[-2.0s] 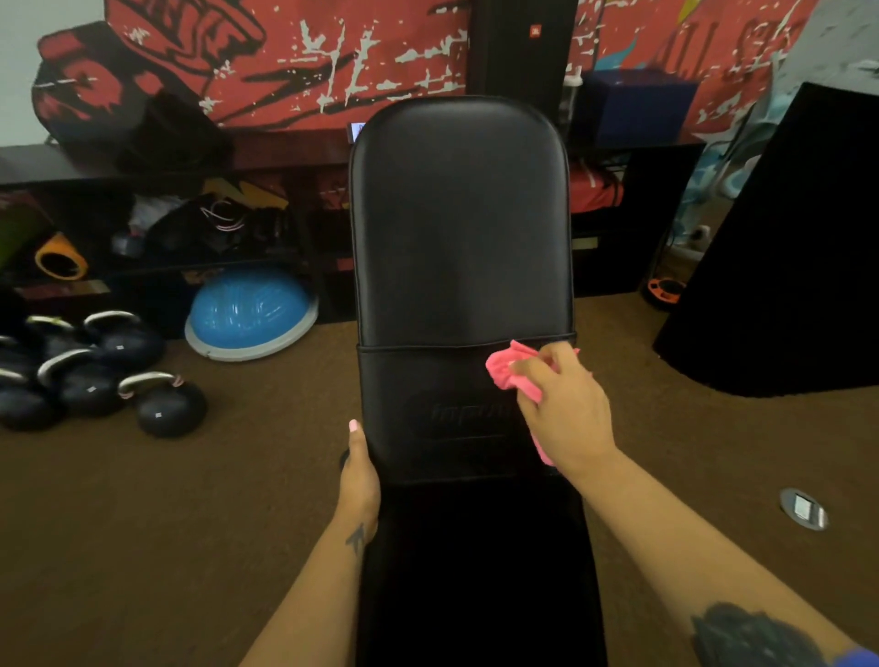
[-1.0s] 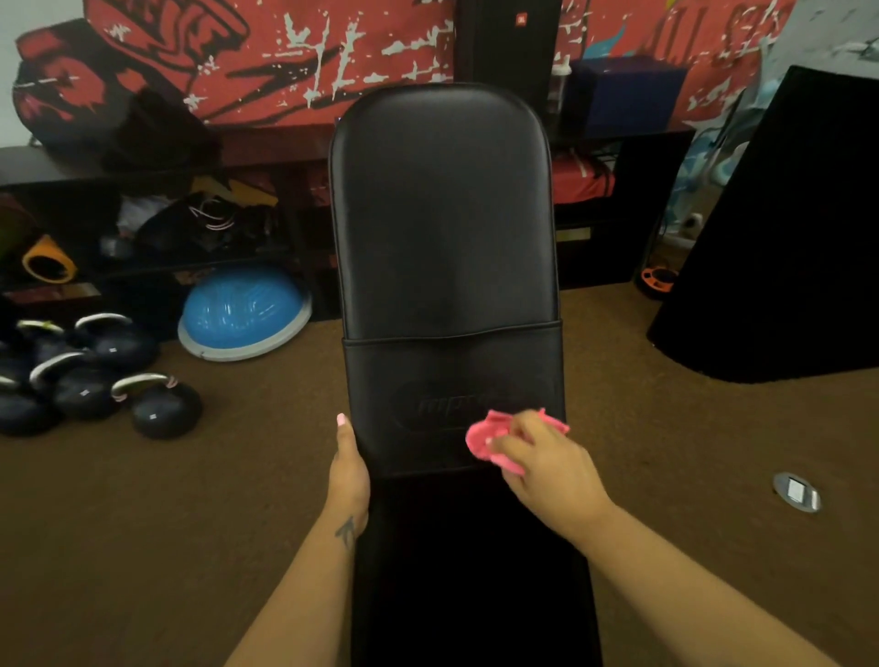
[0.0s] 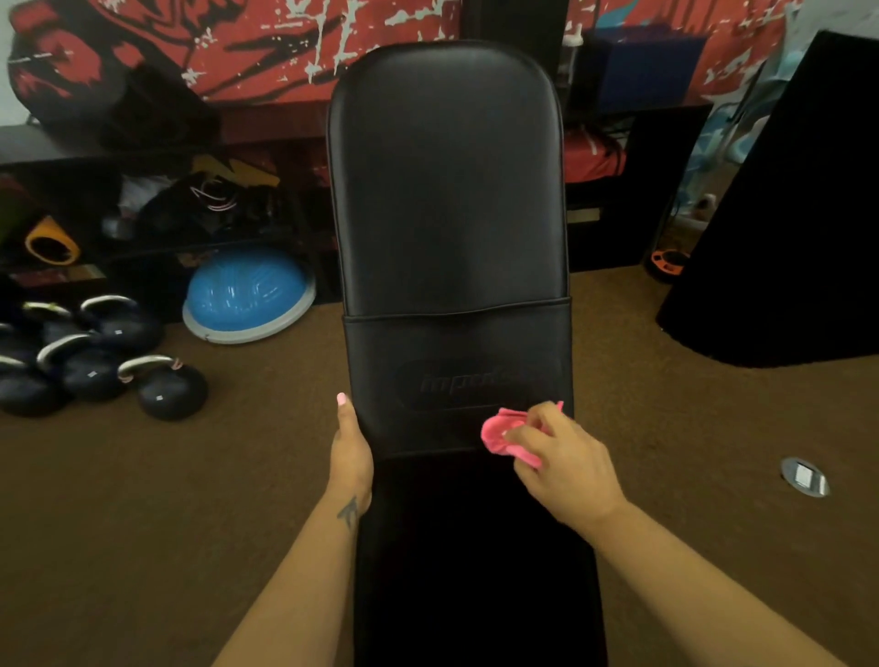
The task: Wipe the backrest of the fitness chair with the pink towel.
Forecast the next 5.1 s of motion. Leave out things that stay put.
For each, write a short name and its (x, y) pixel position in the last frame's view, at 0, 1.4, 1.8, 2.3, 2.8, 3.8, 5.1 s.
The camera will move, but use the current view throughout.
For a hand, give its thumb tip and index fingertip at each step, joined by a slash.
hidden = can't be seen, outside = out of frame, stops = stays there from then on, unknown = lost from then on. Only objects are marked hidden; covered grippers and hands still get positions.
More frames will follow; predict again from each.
pink towel: (511, 433) (508, 438) (485, 447) (460, 438) (470, 424) (422, 399) (407, 414)
left hand: (343, 393)/(364, 414) (338, 397)/(368, 410) (339, 396)/(364, 407) (345, 398)/(378, 417) (344, 400)/(386, 394) (346, 393)/(395, 395) (352, 409)/(395, 405)
right hand: (521, 463)/(513, 445) (513, 458)/(509, 444) (488, 463)/(485, 454) (468, 447)/(461, 440) (477, 428)/(476, 422) (430, 412)/(427, 391) (418, 417)/(423, 406)

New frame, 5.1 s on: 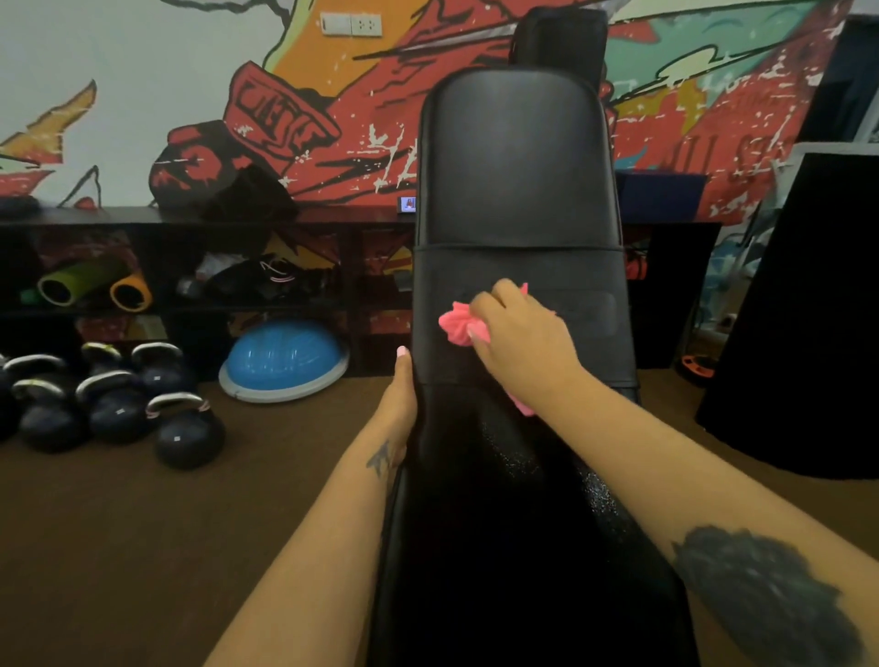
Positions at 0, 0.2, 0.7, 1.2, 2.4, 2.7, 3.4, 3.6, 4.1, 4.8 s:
pink towel: (467, 327) (437, 361) (451, 367) (462, 342) (434, 309) (463, 251) (464, 368) (499, 337) (462, 391) (448, 444)
left hand: (407, 340)/(443, 370) (404, 355)/(439, 387) (403, 366)/(445, 403) (399, 370)/(430, 407) (398, 367)/(430, 406) (397, 370)/(428, 411) (401, 362)/(432, 400) (404, 400)/(420, 431) (394, 444)/(422, 469) (392, 441)/(423, 469)
right hand: (478, 330)/(484, 320) (439, 389)/(451, 384) (469, 379)/(468, 366) (499, 376)/(489, 366) (454, 332)/(442, 314) (477, 263)/(475, 248) (491, 391)/(468, 384) (520, 350)/(504, 345) (493, 426)/(475, 414) (486, 478)/(472, 469)

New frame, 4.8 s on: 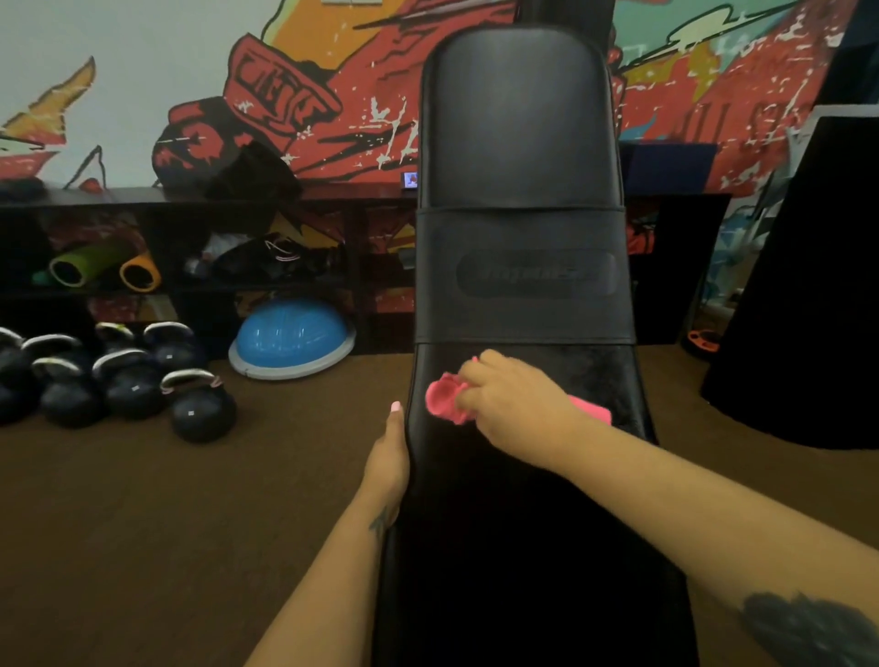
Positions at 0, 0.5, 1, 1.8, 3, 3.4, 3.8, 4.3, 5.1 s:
pink towel: (450, 397) (484, 364) (514, 345) (583, 347) (588, 347) (565, 348) (538, 350) (522, 345) (594, 368)
left hand: (397, 398)/(427, 427) (395, 399)/(425, 429) (394, 401)/(415, 430) (395, 399)/(411, 432) (393, 400)/(395, 420) (491, 349)/(482, 300) (491, 335)/(492, 296) (464, 336)/(481, 304) (475, 341)/(481, 290)
right hand: (487, 429)/(474, 420) (516, 398)/(504, 390) (544, 370)/(526, 358) (611, 379)/(594, 365) (621, 402)/(601, 363) (585, 371)/(561, 324) (550, 381)/(533, 330) (530, 376)/(508, 323) (631, 405)/(591, 368)

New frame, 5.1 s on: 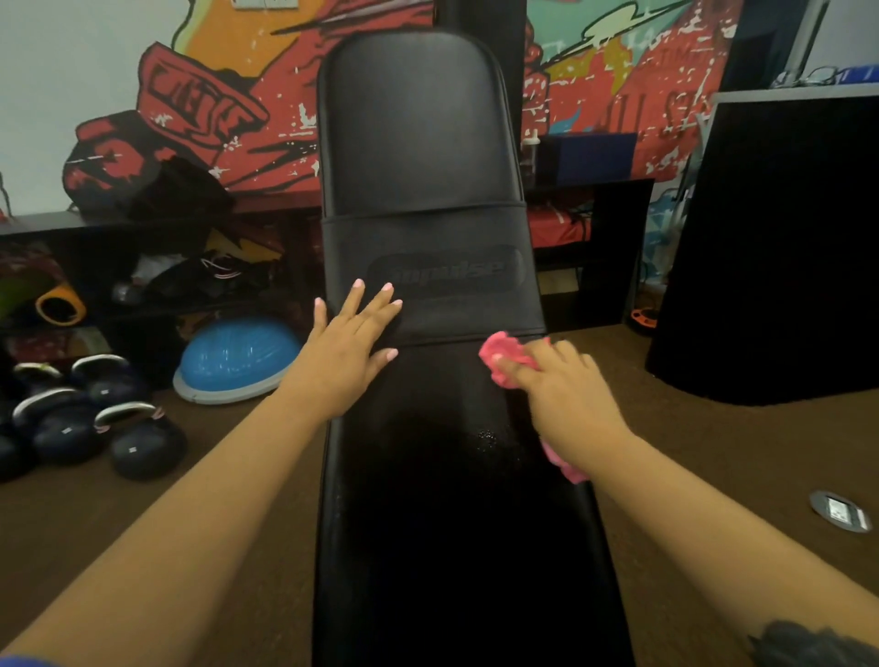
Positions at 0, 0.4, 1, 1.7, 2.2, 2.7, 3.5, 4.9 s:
pink towel: (510, 360) (517, 392) (502, 375) (550, 383) (545, 353) (480, 403) (425, 415) (363, 477)
left hand: (392, 347)/(394, 295) (350, 372)/(318, 356) (317, 418)/(349, 449) (322, 421)/(355, 455) (321, 418)/(354, 453) (321, 420)/(352, 448) (314, 460)/(344, 491) (312, 456)/(350, 480)
right hand: (545, 392)/(507, 360) (557, 423)/(516, 395) (532, 403)/(506, 379) (575, 414)/(551, 384) (557, 371)/(541, 343) (519, 433)/(485, 403) (464, 447)/(442, 419) (378, 480)/(353, 456)

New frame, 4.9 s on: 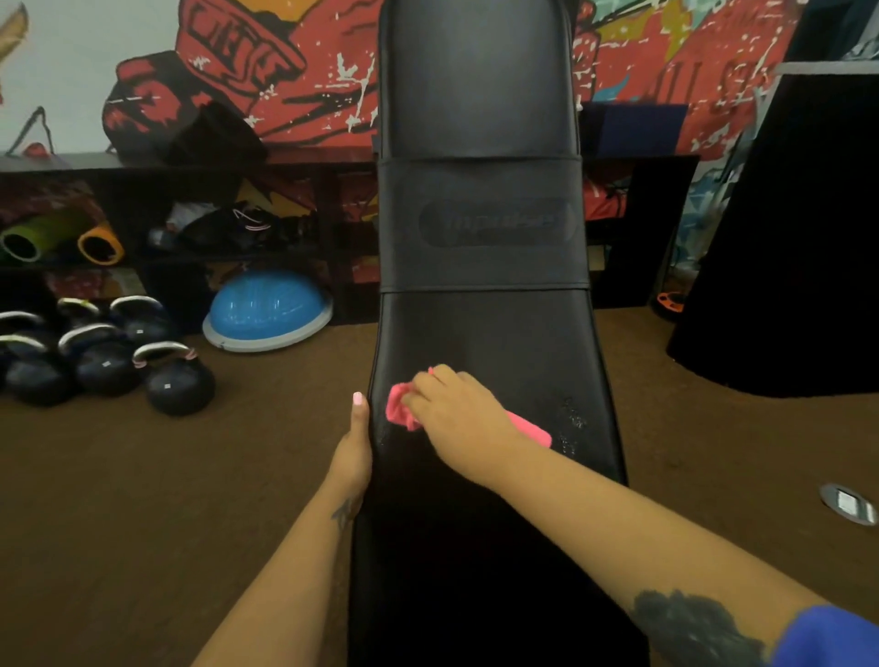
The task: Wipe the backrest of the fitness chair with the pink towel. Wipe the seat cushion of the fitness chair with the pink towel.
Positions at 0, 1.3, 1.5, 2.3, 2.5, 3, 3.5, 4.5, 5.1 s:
pink towel: (408, 406) (422, 422) (396, 440) (395, 460) (405, 502) (426, 500) (448, 492) (475, 468) (443, 415)
left hand: (357, 387)/(386, 416) (430, 416)/(423, 376) (390, 432)/(395, 407) (401, 451)/(397, 432) (411, 502)/(404, 481) (435, 497)/(427, 476) (460, 493)/(450, 475) (484, 473)/(473, 453) (447, 410)/(438, 390)
right hand: (422, 409)/(399, 387) (595, 323)/(577, 351) (603, 323)/(576, 370) (602, 323)/(576, 361) stops

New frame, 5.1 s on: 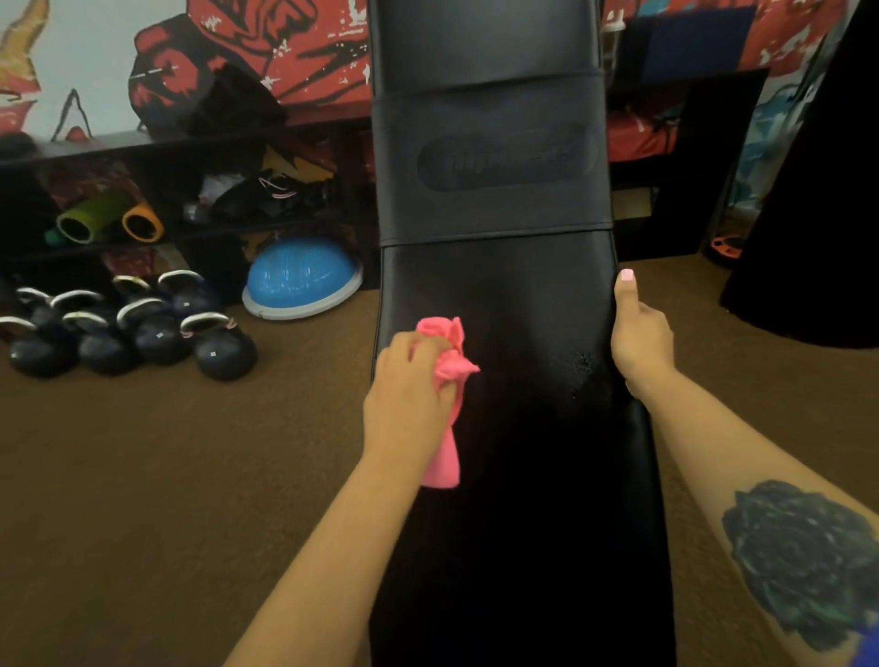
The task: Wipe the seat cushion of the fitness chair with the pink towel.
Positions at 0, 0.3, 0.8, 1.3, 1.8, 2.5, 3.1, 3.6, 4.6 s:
pink towel: (448, 374) (503, 416) (513, 399) (532, 402) (539, 385) (530, 414) (576, 410) (593, 400) (584, 409)
left hand: (450, 369)/(443, 348) (513, 417)/(501, 398) (523, 398)/(508, 380) (541, 402)/(526, 385) (546, 384)/(532, 368) (534, 416)/(526, 401) (583, 410)/(578, 384) (603, 404)/(587, 358) (367, 317)/(369, 343)
right hand: (629, 270)/(598, 312) (628, 268)/(601, 316) (628, 269)/(598, 319) (627, 269)/(598, 320) (628, 270)/(598, 315) (628, 272)/(599, 318) (597, 389)/(589, 381) (608, 400)/(604, 384) (609, 386)/(598, 348)

